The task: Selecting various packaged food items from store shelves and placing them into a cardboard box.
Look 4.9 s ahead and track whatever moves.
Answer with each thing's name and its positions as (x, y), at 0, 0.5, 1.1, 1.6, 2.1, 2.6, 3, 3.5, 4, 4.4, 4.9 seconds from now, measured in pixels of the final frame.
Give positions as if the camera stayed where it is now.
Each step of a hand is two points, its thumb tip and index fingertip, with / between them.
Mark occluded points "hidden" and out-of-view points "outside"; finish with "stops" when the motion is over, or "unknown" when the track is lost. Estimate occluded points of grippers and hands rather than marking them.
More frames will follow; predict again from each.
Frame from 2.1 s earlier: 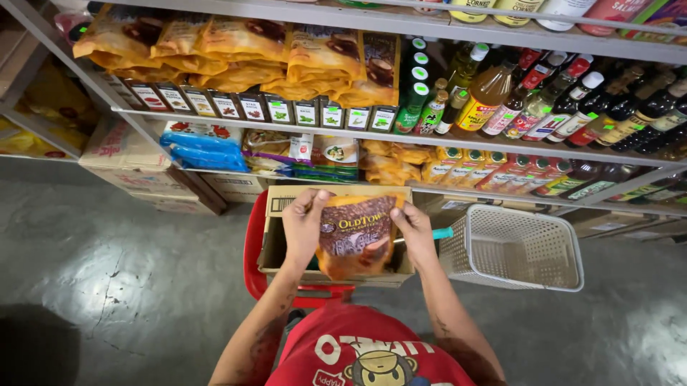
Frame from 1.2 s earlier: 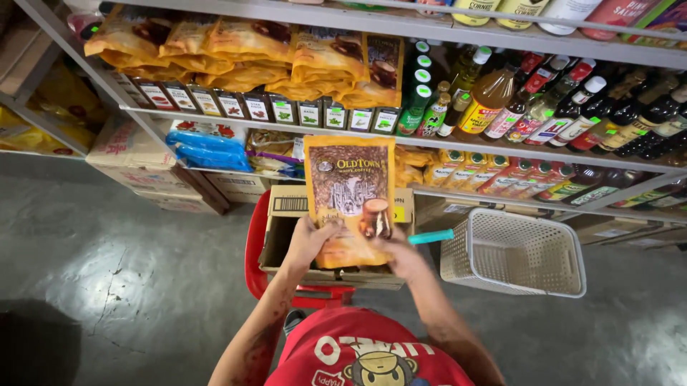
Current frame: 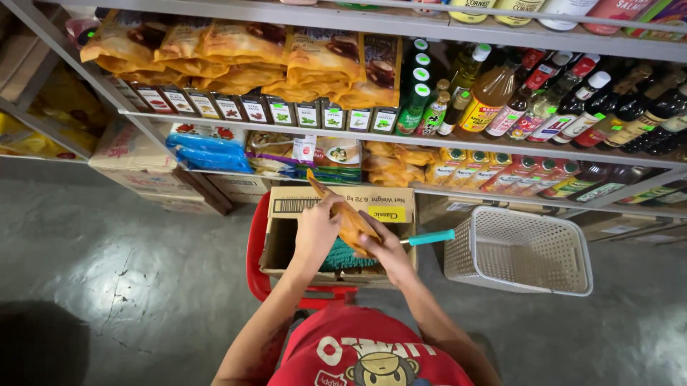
orange OldTown coffee pouch: (346, 218) (352, 216) (389, 217) (392, 229) (394, 244) (367, 207) (357, 182) (389, 165) (401, 146) (400, 146) (418, 89)
left hand: (338, 214)/(341, 200) (330, 211)/(340, 197) (360, 259)/(381, 247) (369, 253)/(348, 205) (373, 252)/(372, 236) (352, 222)/(352, 207) (337, 198)/(339, 180) (364, 197)/(365, 186) (385, 179)/(384, 165) (383, 173)/(381, 161) (397, 119)/(391, 101)
right hand: (360, 241)/(363, 214) (389, 233)/(382, 217) (410, 220)/(378, 213) (404, 230)/(412, 210) (407, 247)/(402, 231) (399, 185)/(399, 171) (361, 195)/(368, 183) (381, 215)/(391, 182) (413, 187)/(410, 177) (427, 177)/(414, 174) (442, 113)/(440, 102)

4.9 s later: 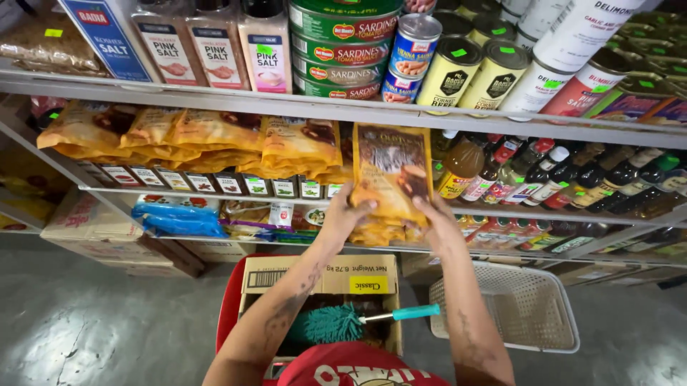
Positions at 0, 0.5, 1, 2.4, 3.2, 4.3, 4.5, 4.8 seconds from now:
orange OldTown coffee pouch: (392, 175) (379, 152) (389, 161) (275, 148) (326, 256) (331, 247) (335, 240) (342, 236)
left hand: (374, 204)/(367, 185) (360, 170)/(353, 166) (370, 187)/(364, 174) (234, 185)/(242, 184) (280, 303)/(290, 279) (327, 263)/(323, 253) (323, 252)/(319, 246) (317, 284)/(319, 280)
right hand: (417, 198)/(414, 185) (404, 160)/(403, 150) (415, 178)/(410, 168) (316, 152)/(325, 137) (373, 275)/(355, 272) (353, 259)/(351, 250) (356, 249)/(359, 240) (357, 228)/(359, 220)

